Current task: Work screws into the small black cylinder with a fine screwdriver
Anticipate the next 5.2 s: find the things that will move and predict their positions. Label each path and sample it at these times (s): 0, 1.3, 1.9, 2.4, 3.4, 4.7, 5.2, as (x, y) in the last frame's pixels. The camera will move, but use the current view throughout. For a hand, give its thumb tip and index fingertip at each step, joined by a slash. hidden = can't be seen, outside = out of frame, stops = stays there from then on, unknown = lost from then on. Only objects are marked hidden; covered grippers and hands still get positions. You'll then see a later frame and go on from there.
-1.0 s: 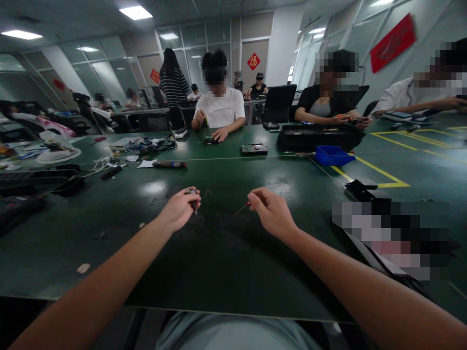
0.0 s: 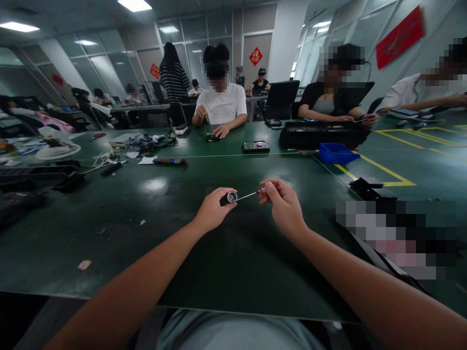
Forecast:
right hand: (265, 182)/(260, 185) (256, 196)/(251, 196) (264, 183)/(258, 187) (268, 178)/(264, 183) (257, 194)/(253, 192) (259, 189)/(256, 189) (268, 178)/(265, 187)

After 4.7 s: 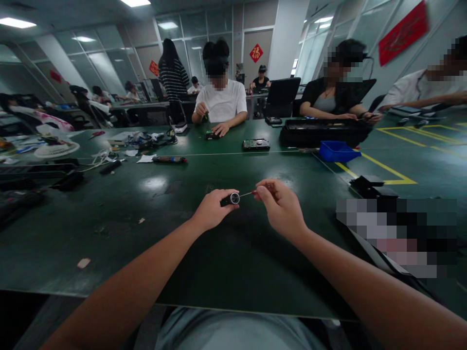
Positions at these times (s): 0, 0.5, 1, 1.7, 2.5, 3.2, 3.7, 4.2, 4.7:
right hand: (259, 187)/(256, 188) (268, 176)/(265, 185) (269, 178)/(264, 183) (259, 184)/(257, 189) (257, 191)/(252, 189) (264, 181)/(258, 186) (269, 176)/(264, 183) (264, 182)/(259, 184) (251, 191)/(258, 196)

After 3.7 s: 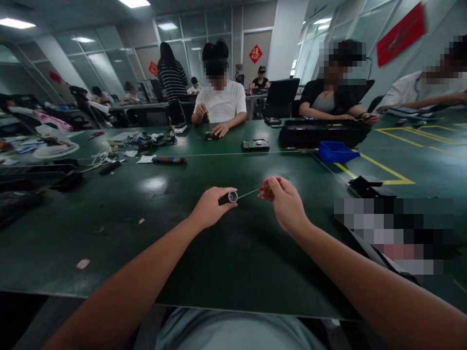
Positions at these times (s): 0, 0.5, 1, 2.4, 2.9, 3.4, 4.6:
right hand: (268, 177)/(263, 183) (263, 182)/(258, 184) (250, 192)/(257, 197) (257, 190)/(253, 186) (264, 177)/(260, 186) (267, 180)/(261, 183) (257, 189)/(254, 191)

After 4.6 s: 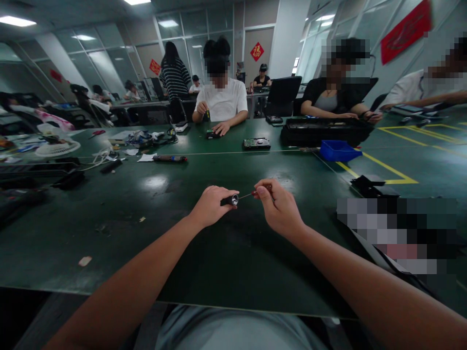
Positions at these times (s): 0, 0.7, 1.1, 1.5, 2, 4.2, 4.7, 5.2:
small black cylinder with silver rim: (231, 201) (227, 193) (226, 197) (225, 211) (225, 214) hidden hidden hidden
small round dark insert: (235, 201) (231, 221) (231, 221) (230, 218) (230, 215) hidden hidden hidden
left hand: (235, 207)/(240, 194) (232, 199)/(233, 188) (236, 200)/(234, 199) (235, 221)/(238, 211) (234, 222)/(237, 220) unknown

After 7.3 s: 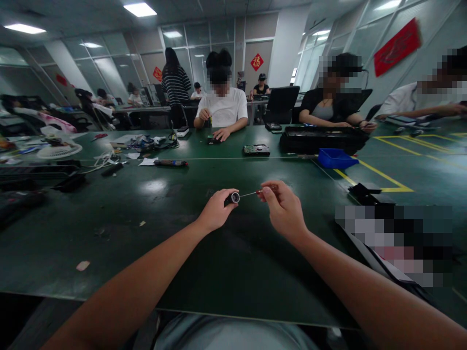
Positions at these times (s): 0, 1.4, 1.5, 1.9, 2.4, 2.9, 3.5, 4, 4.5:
right hand: (265, 188)/(261, 186) (254, 192)/(263, 202) (254, 192)/(264, 203) (255, 193)/(261, 201) (260, 191)/(257, 197) (271, 181)/(267, 186) (270, 182)/(265, 186) (261, 188)/(261, 192) (264, 189)/(257, 186)

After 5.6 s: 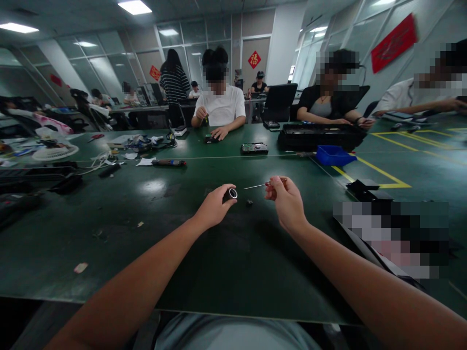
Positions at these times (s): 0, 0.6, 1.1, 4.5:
small black cylinder with silver rim: (231, 194) (244, 202) hidden hidden
left hand: (235, 200)/(236, 187) (248, 206)/(251, 203) (250, 200)/(249, 202) unknown

